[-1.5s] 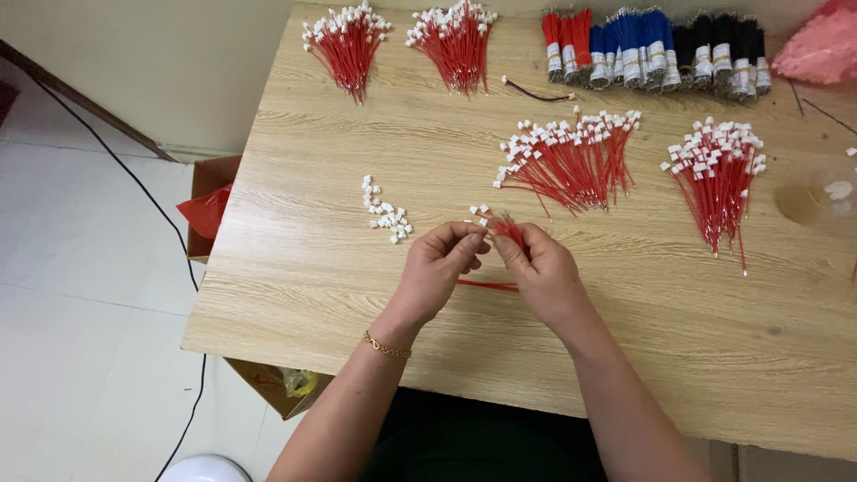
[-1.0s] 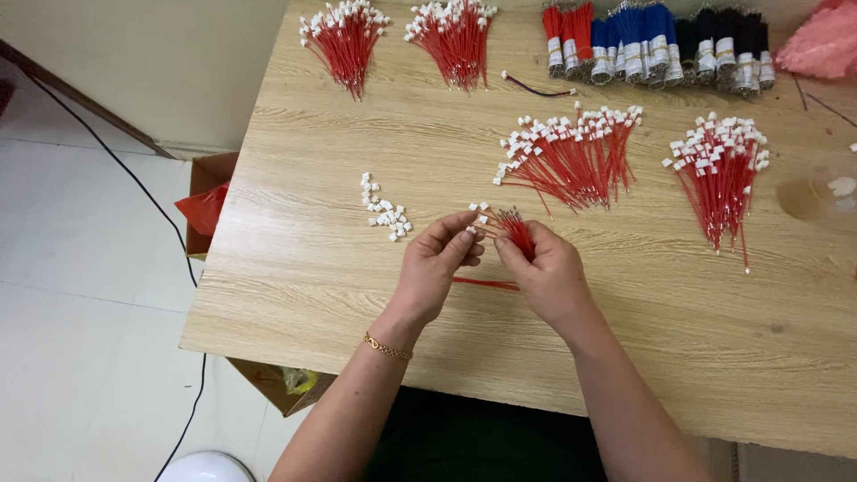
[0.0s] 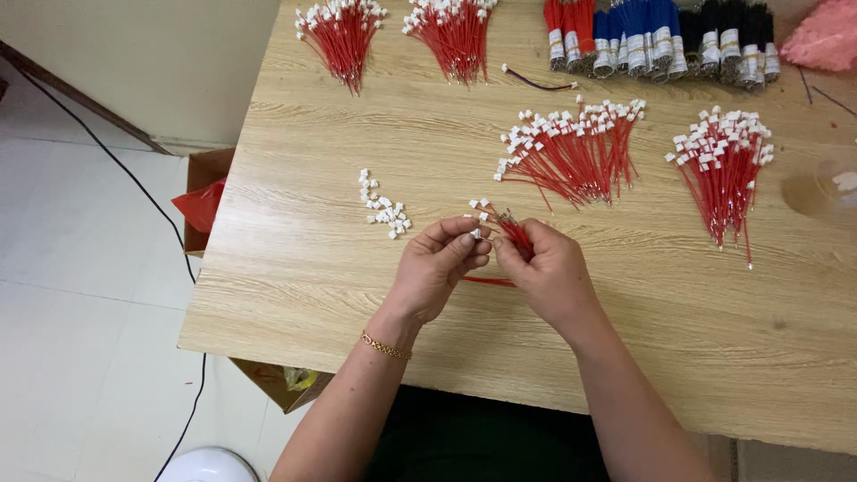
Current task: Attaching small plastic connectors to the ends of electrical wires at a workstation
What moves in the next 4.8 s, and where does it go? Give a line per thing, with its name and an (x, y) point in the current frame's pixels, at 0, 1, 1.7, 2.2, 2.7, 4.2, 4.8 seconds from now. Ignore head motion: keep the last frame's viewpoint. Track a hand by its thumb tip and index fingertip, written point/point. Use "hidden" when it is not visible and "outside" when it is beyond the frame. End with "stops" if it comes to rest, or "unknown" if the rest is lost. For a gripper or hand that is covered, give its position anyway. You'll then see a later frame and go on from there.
bunch of red wires: (516, 236) (536, 215) (522, 225) (504, 237) (522, 234) (509, 239) (505, 241)
white plastic connector: (475, 233) hidden (452, 204) stops
left hand: (470, 237)/(475, 224) (481, 223)/(487, 212) (414, 229)/(407, 225) (487, 238)/(488, 229) (473, 240)/(479, 226) (478, 246)/(479, 224) (479, 245)/(482, 229)
right hand: (498, 242)/(506, 255) (522, 220)/(517, 240) (514, 228)/(512, 250) (495, 237)/(493, 251) (501, 235)/(502, 239) (495, 245)/(505, 249) (488, 243)/(499, 251)

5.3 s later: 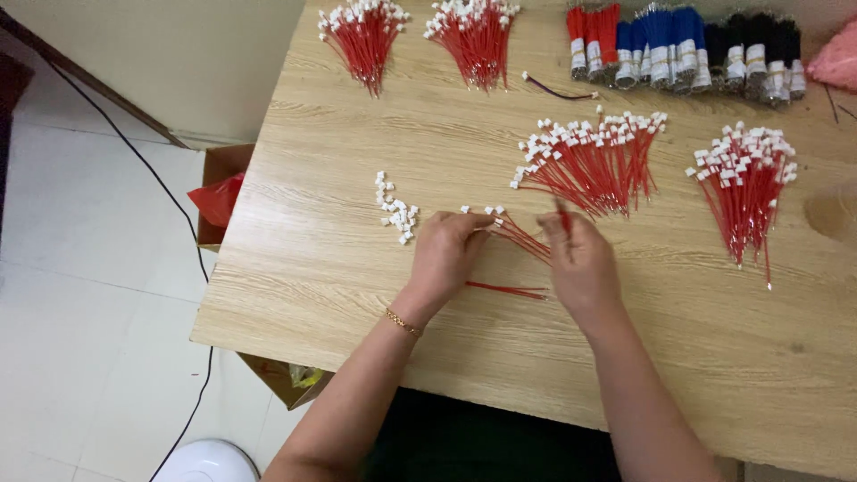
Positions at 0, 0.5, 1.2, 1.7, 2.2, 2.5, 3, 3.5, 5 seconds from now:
bunch of red wires: (565, 221) (529, 228) (519, 234) (529, 241) (534, 241) (539, 236) (537, 239) (526, 243) (522, 249)
left hand: (490, 231)/(495, 222) (413, 210)/(412, 213) (494, 238)/(496, 231) (493, 237)/(492, 228) (492, 237)/(496, 232) (494, 243)/(498, 230) (480, 232)/(489, 221) (485, 230)/(491, 221) (490, 239)/(497, 232)
right hand: (548, 220)/(541, 233) (525, 228)/(518, 247) (512, 238)/(506, 248) (515, 244)/(515, 247) (515, 238)/(514, 237) (515, 240)/(517, 236) (516, 242)/(519, 242) (509, 244)/(518, 245) (513, 249)/(520, 247)

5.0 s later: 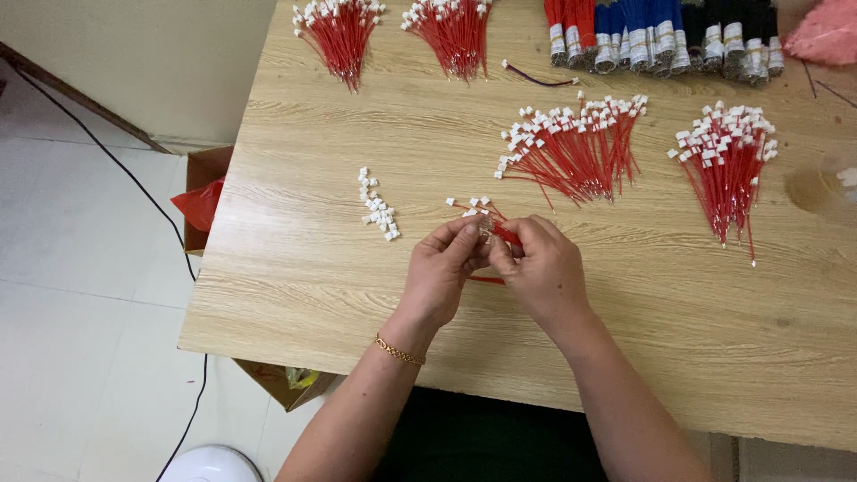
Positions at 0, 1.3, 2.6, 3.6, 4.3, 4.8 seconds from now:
bunch of red wires: (505, 236) (482, 227) (503, 227) (519, 227) (506, 234) (562, 202)
white plastic connector: (479, 229) (465, 211) hidden hidden hidden hidden
white plastic connector: hidden (400, 224) (472, 230) (475, 228) (481, 230) (460, 216)
left hand: (473, 227)/(480, 220) (402, 234)/(398, 221) (468, 228)/(475, 227) (467, 232)/(475, 217) (473, 235)/(477, 223) (460, 223)/(454, 205)
right hand: (495, 236)/(503, 233) (477, 235)/(476, 245) (491, 232)/(489, 239) (496, 233)/(498, 236) (491, 237)/(500, 238) (547, 200)/(534, 208)

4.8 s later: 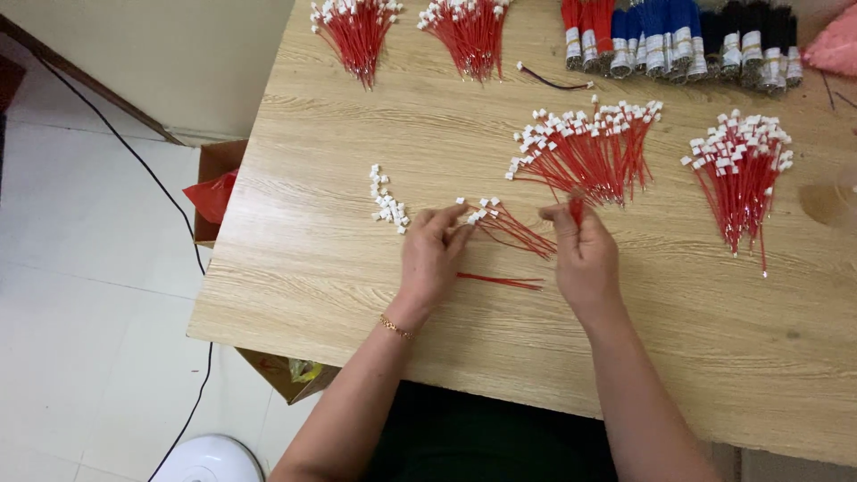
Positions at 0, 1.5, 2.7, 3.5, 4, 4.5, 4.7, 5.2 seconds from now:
bunch of red wires: (576, 210) (531, 230) (507, 243) (527, 217) (504, 231) (520, 236) (528, 233) (531, 231)
white plastic connector: hidden (413, 214) (413, 214) (456, 225) (487, 233) stops
left hand: (471, 227)/(465, 208) (471, 224)/(486, 228) (481, 228)/(487, 234) (414, 217)/(413, 217) (486, 238)/(485, 227) (483, 232)/(490, 232) (483, 235)/(492, 225) (475, 232)/(482, 221)
right hand: (561, 207)/(546, 214) (507, 241)/(509, 239) (494, 246)/(501, 245) (522, 226)/(513, 233) (501, 237)/(498, 243) (492, 241)/(497, 232) (505, 231)/(507, 238) (511, 232)/(514, 243)

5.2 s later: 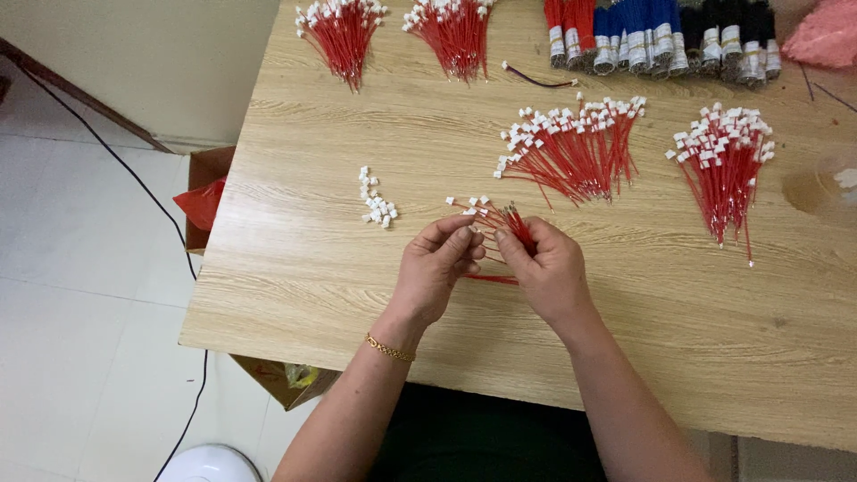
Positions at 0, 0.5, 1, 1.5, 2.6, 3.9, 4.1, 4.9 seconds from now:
bunch of red wires: (520, 229) (517, 233) (514, 233) (507, 232) (504, 225) (483, 246) (485, 244) (503, 245)
white plastic connector: (474, 229) (475, 230) (477, 231) (480, 232) (451, 222) hidden hidden hidden
left hand: (465, 232)/(472, 220) (466, 234)/(471, 221) (468, 233)/(474, 221) (472, 234)/(477, 222) (394, 216)/(394, 218) (467, 248)/(472, 246) (464, 247)/(469, 244) (454, 243)/(465, 234)
right hand: (500, 230)/(503, 241) (495, 236)/(502, 245) (498, 237)/(503, 242) (495, 236)/(502, 236) (499, 233)/(494, 234) (478, 248)/(474, 256) (474, 245)/(472, 247) (486, 257)/(486, 255)

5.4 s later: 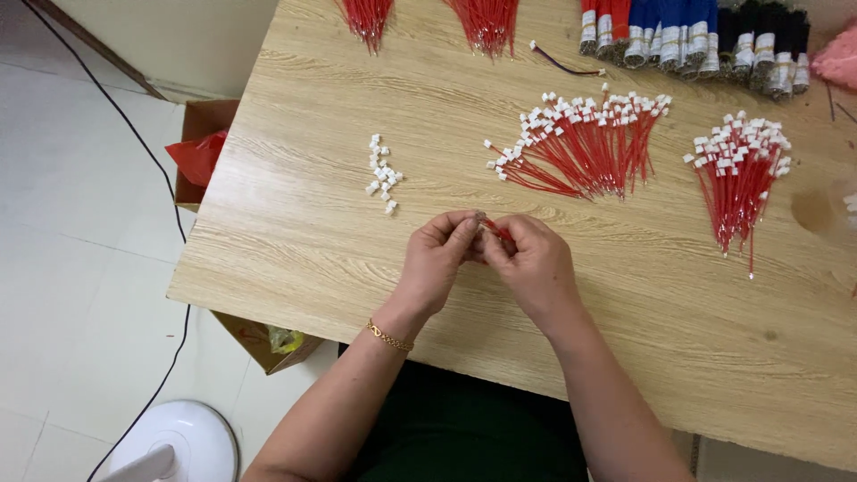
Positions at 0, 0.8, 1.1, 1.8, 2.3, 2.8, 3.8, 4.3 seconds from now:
bunch of red wires: (499, 234) (538, 201) (517, 214) (533, 215) (529, 218) (521, 225) (552, 199) (514, 205)
white plastic connector: (388, 210) (395, 202) (419, 205) (482, 214) (479, 215) (482, 219) (470, 229) (470, 229)
white plastic connector: hidden hidden (403, 200) (403, 200) (403, 200) (403, 200) (424, 197) (434, 196)
single red wire: (486, 228) (510, 236) stops
single red wire: hidden hidden hidden (501, 215) (497, 220) (498, 224) (504, 237) (504, 237)
left hand: (472, 221)/(480, 216) (396, 209)/(385, 211) (474, 219)/(470, 211) (476, 212)/(490, 202) (478, 222)/(481, 203) (477, 224)/(481, 208) (439, 205)/(432, 184) (436, 202)/(437, 193)
right hand: (484, 232)/(489, 231) (532, 205)/(522, 209) (505, 220)/(505, 225) (509, 218)/(510, 215) (503, 225)/(508, 221) (501, 228)/(509, 227) (541, 199)/(526, 198) (510, 212)/(508, 222)

